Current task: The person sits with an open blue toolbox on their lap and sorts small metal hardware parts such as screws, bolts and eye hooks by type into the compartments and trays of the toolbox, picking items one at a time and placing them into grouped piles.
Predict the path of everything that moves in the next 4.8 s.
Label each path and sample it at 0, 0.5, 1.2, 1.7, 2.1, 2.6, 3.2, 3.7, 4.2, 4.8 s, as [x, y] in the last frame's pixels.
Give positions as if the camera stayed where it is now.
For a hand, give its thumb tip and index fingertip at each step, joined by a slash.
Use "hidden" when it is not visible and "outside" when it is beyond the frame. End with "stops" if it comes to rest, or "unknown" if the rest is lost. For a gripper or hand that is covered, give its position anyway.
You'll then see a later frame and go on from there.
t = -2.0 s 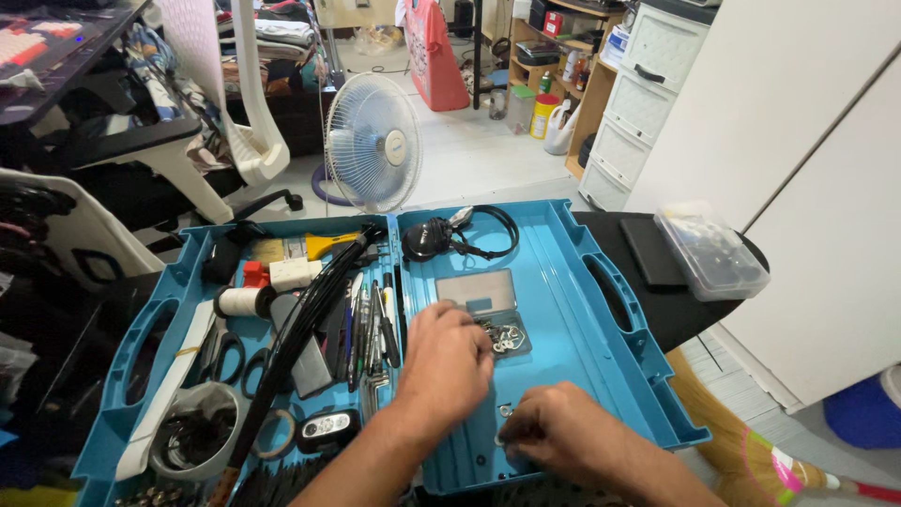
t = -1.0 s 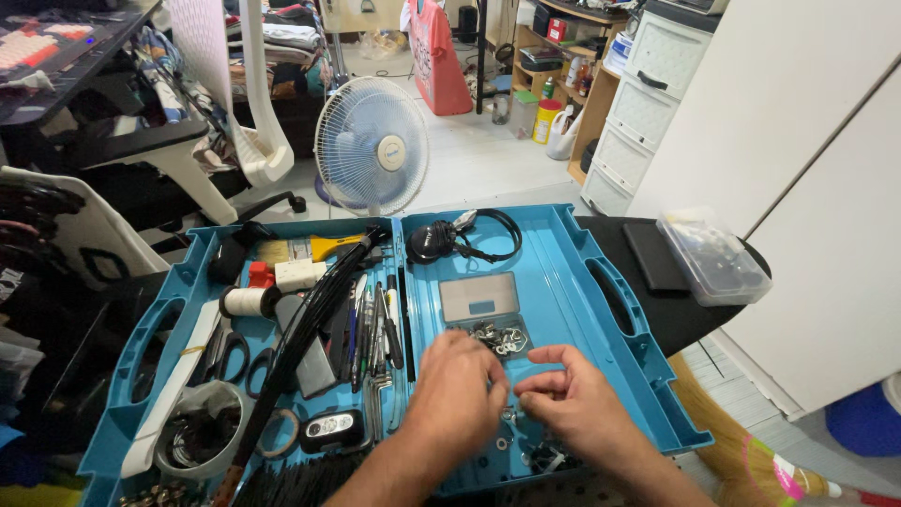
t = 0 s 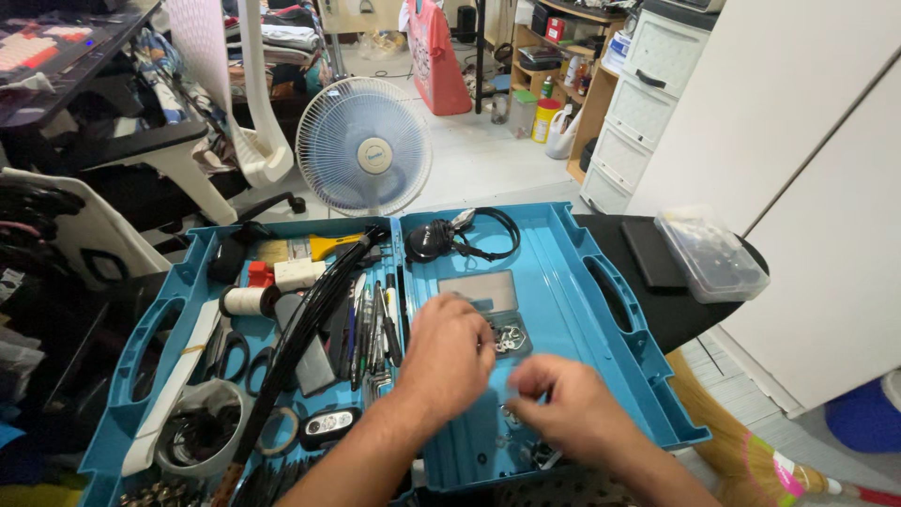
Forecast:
small silver washer: hidden hidden hidden [498, 417] [506, 382] hidden hidden hidden hidden hidden
left hand: [486, 344]/[485, 346] [484, 360]/[484, 358] [485, 400]/[488, 394] [487, 407]/[492, 398] [502, 392]/[498, 392] [483, 330]/[479, 331] [479, 378]/[477, 382] [490, 410]/[491, 416] [512, 397]/[505, 386] [483, 337]/[477, 326]
right hand: [505, 406]/[510, 390] [503, 450]/[496, 436] [505, 448]/[497, 433] [514, 449]/[513, 429] [515, 382]/[521, 364] [511, 435]/[511, 398] [515, 465]/[500, 460] [536, 452]/[528, 446] [523, 377]/[532, 357] [524, 441]/[516, 432]

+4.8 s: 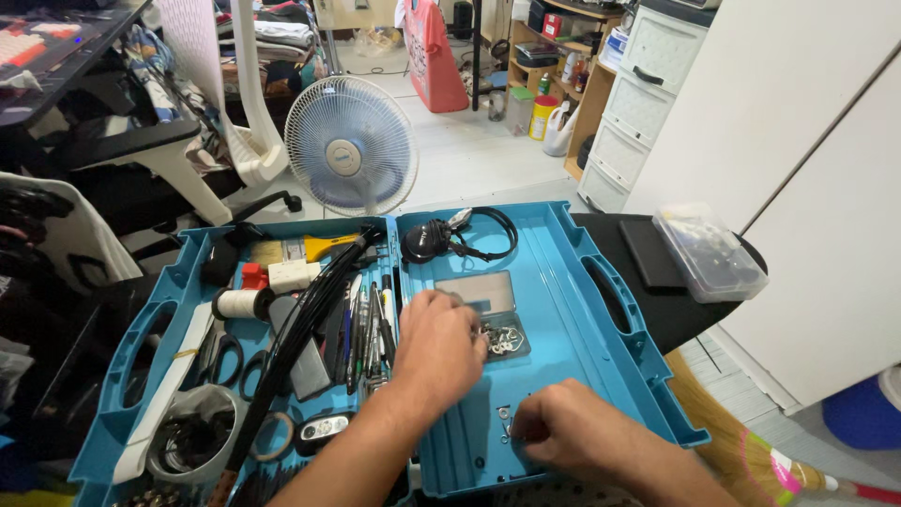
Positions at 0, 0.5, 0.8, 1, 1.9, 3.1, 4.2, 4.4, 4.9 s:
left hand: [482, 342]/[475, 330] [506, 412]/[500, 402] [506, 401]/[500, 400] [496, 376]/[492, 376] [481, 401]/[480, 399] [484, 380]/[484, 372] [494, 399]/[493, 399] [503, 420]/[503, 416] [518, 394]/[510, 392]
right hand: [523, 448]/[515, 438] [514, 385]/[524, 363] [514, 378]/[526, 364] [511, 387]/[512, 372] [497, 477]/[490, 460] [500, 386]/[495, 384] [535, 454]/[527, 446] [532, 450]/[530, 435] [533, 371]/[541, 359]

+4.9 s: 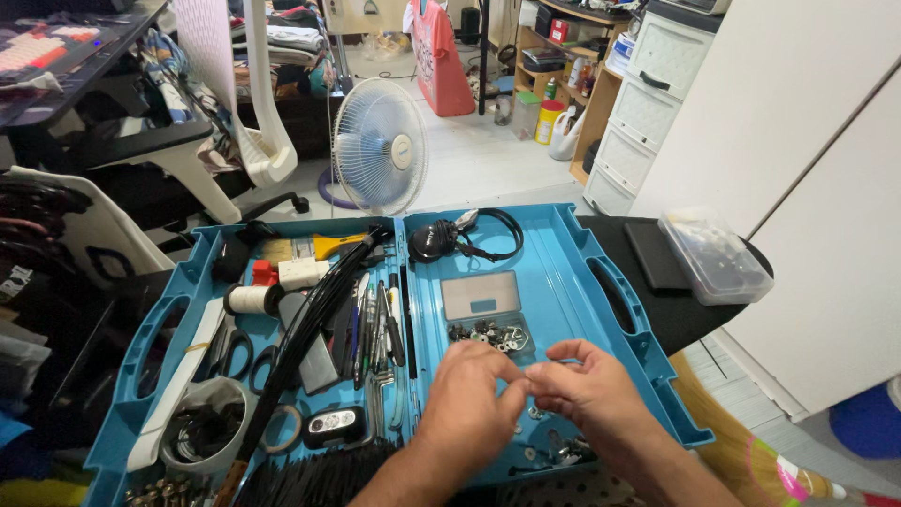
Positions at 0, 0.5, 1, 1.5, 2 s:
small silver washer: hidden hidden [534, 410] [521, 388] hidden
left hand: [523, 389]/[516, 387] [481, 331]/[477, 329] [511, 399]/[509, 397] [517, 394]/[514, 391] [500, 329]/[494, 328]
right hand: [539, 367]/[547, 357] [546, 456]/[546, 448] [532, 428]/[537, 411] [533, 379]/[539, 367] [530, 419]/[544, 409]

